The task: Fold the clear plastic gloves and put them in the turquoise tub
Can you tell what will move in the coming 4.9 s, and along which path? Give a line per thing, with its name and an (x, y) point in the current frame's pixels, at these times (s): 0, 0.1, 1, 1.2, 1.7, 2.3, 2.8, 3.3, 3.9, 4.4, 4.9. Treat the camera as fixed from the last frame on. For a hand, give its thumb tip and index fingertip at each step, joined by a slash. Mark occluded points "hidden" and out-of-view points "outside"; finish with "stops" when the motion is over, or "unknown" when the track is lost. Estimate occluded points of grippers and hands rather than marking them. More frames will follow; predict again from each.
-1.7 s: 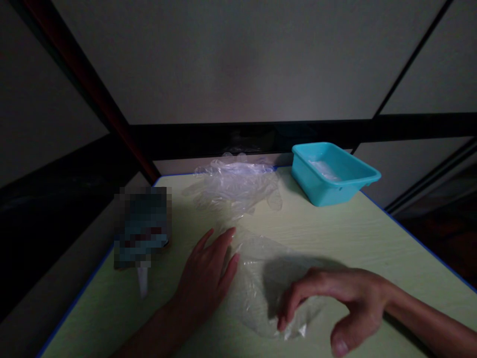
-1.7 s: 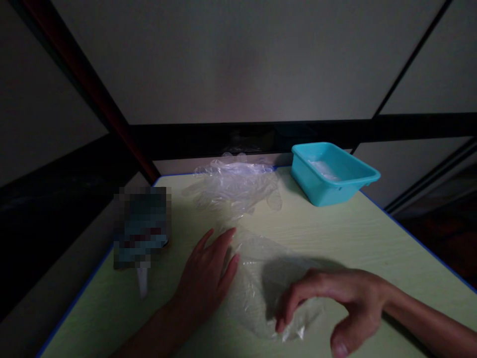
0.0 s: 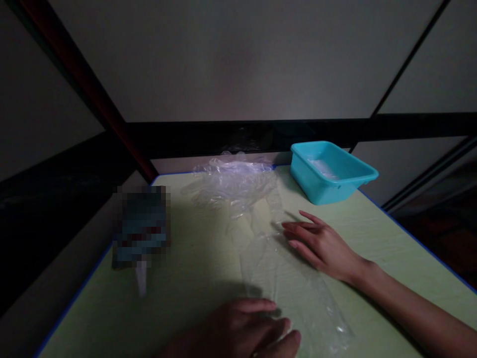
clear plastic glove: (283, 276) (283, 277) (285, 281) (285, 281) (278, 274) (278, 273) (277, 263) (278, 253) (275, 240) (269, 241) (266, 241)
right hand: (291, 245)/(281, 238) (292, 242)/(282, 237) (291, 251)/(275, 250) (285, 258)/(276, 259) outside outside (311, 315)/(312, 312) (308, 257)/(293, 262) (313, 222)/(282, 222) (293, 246)/(280, 214) (293, 236)/(285, 206)

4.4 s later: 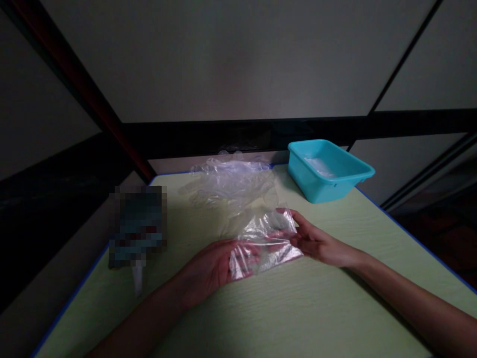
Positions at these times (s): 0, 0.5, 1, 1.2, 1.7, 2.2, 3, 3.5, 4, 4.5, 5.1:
left hand: (245, 245)/(256, 246) (237, 238)/(233, 217) (236, 244)/(240, 225) (231, 244)/(237, 226) (251, 274)/(263, 244) (254, 287)/(262, 246) (253, 285)/(267, 251) (249, 280)/(260, 257) (249, 280)/(261, 256) (249, 281)/(261, 257) (239, 260)/(250, 257)
right hand: (289, 245)/(277, 213) (289, 234)/(281, 205) (288, 234)/(274, 222) (286, 231)/(277, 220) (276, 261)/(265, 224) (288, 275)/(272, 226) (298, 253)/(284, 238) (298, 257)/(304, 264) (299, 254)/(304, 262) (303, 253)/(293, 253) (300, 239)/(300, 243)

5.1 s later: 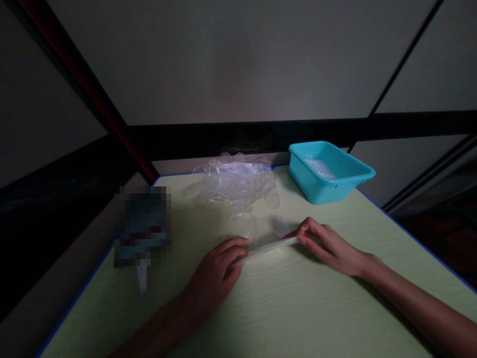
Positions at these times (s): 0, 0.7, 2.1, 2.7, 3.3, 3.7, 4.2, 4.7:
clear plastic glove: (265, 242) (266, 277) (257, 268) (258, 268) (259, 270) (265, 270) (260, 268) (260, 268)
left hand: (241, 260)/(251, 257) (243, 253)/(239, 259) (221, 233)/(214, 219) (227, 239)/(224, 228) (227, 243)/(227, 230) (266, 284)/(268, 239) (249, 276)/(244, 239) (228, 235)/(235, 242)
right hand: (301, 239)/(301, 243) (292, 229)/(298, 236) (290, 257)/(283, 242) (296, 294)/(268, 229) (275, 284)/(259, 233) (276, 283)/(259, 233) (276, 278)/(260, 231) (302, 290)/(306, 294)

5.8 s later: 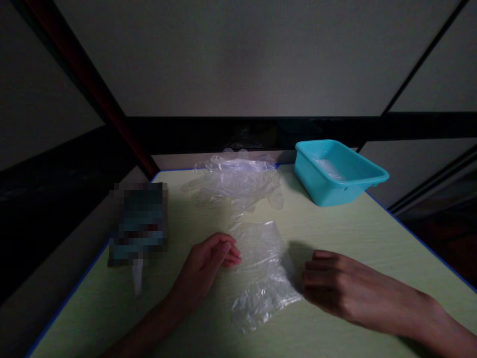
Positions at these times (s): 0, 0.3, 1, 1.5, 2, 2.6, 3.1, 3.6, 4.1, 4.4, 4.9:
clear plastic glove: (263, 273) (263, 273) (261, 272) (260, 260) (257, 239) (255, 238) (251, 253) (255, 266) (250, 255) stops
left hand: (234, 242)/(237, 246) (234, 243)/(237, 248) (235, 242)/(238, 249) (233, 243)/(237, 248) (226, 239)/(228, 244) (225, 237)/(224, 237) (214, 227)/(213, 229) (235, 271)/(251, 257) (266, 343)/(286, 285) (271, 347)/(284, 280) (270, 352)/(284, 277)
right hand: (307, 296)/(324, 305) (304, 297)/(321, 306) (299, 283)/(298, 287) (295, 264)/(282, 262) (289, 240)/(292, 246) (283, 239)/(277, 216) (284, 250)/(276, 234) (293, 277)/(283, 278) (296, 283)/(286, 286) stops

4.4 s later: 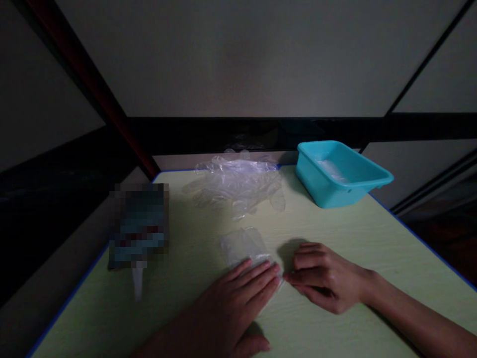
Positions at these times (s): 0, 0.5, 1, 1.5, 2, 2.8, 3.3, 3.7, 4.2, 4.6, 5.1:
left hand: (274, 353)/(286, 284) outside/(286, 281) (268, 341)/(285, 275) (266, 343)/(286, 281) (267, 342)/(286, 282) (262, 321)/(275, 267) unknown
right hand: (298, 289)/(290, 291) (298, 289)/(291, 292) (298, 288)/(288, 290) (294, 283)/(287, 285) (295, 283)/(283, 282) (293, 285)/(286, 284) (292, 285)/(285, 282) (291, 284)/(285, 281) (287, 283)/(283, 275) (286, 279)/(288, 277) (287, 277)/(290, 278)

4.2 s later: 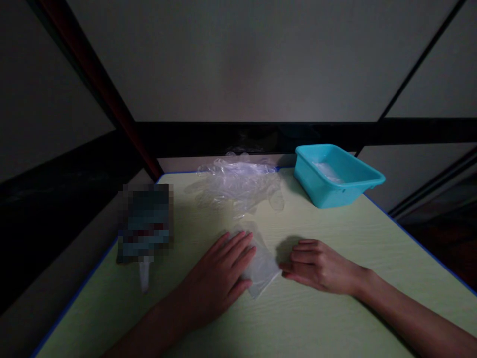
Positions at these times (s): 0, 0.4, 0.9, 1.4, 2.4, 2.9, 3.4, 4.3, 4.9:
left hand: (245, 280)/(257, 250) (245, 280)/(258, 252) (246, 279)/(259, 252) (246, 279)/(258, 252) (250, 291)/(265, 261) (261, 318)/(278, 271) (262, 317)/(278, 271) (251, 291)/(264, 255) (245, 270)/(257, 253)
right hand: (285, 278)/(281, 271) (284, 273)/(286, 273) (285, 272)/(288, 274) (285, 271)/(279, 268) (286, 274)/(287, 272) (287, 272)/(291, 277) (285, 274)/(289, 277) (282, 272)/(288, 275) (282, 272)/(284, 273)

